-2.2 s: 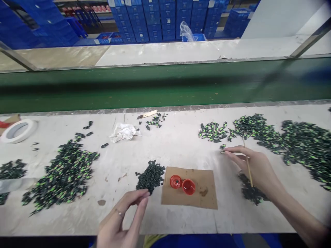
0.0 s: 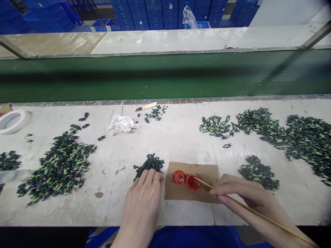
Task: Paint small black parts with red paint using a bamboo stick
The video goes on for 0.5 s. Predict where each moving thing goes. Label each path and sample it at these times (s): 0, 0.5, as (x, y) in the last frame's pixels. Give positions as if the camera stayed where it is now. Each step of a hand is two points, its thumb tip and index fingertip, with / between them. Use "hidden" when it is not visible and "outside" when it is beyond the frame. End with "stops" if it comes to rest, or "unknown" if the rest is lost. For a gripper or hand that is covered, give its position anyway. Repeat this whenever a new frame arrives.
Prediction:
thin bamboo stick: (251, 210) (228, 190)
left hand: (155, 180)/(161, 184) (170, 198)/(175, 198)
right hand: (218, 191)/(213, 197) (205, 179)/(204, 192)

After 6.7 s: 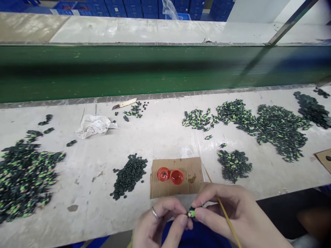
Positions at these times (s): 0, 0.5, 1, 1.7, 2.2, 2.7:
thin bamboo stick: (221, 205) (216, 170) (221, 157) (222, 164) (239, 183) (235, 184)
small black and green part: (191, 214) (199, 153) (201, 143) stops
right hand: (192, 215)/(193, 215) (198, 158)/(197, 159) (212, 149)/(208, 147) (212, 155)/(208, 154) (220, 158)/(204, 153) (209, 165)/(204, 162)

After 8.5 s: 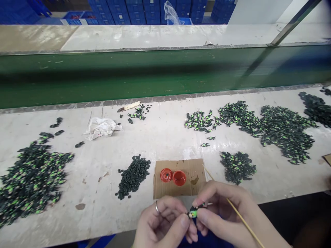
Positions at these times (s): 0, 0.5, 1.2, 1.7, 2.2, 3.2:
thin bamboo stick: (233, 207) (234, 204) (224, 149) (234, 164) (236, 168) (249, 190)
small black and green part: (193, 213) (194, 211) (204, 145) stops
right hand: (192, 212)/(193, 213) (192, 206)/(196, 206) (206, 143)/(205, 142) (215, 155)/(211, 152) (216, 157)/(211, 154) (217, 165)/(214, 170)

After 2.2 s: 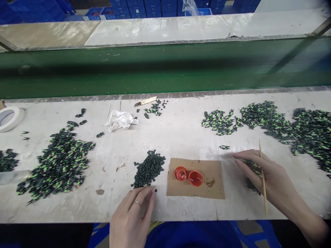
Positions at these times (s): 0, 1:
thin bamboo stick: (263, 177) (288, 206)
left hand: (151, 195)/(153, 190) (137, 200)/(152, 190)
right hand: (238, 162)/(231, 158) (244, 171)/(239, 176)

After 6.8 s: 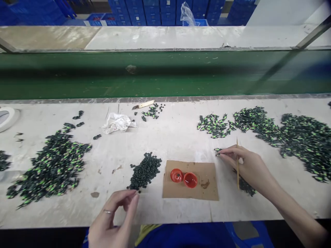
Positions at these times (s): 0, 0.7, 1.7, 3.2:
thin bamboo stick: (238, 163) (247, 170) (246, 178) (219, 187)
right hand: (219, 153)/(220, 155) (230, 160)/(228, 159) (230, 165)/(226, 163) (201, 179)/(196, 188)

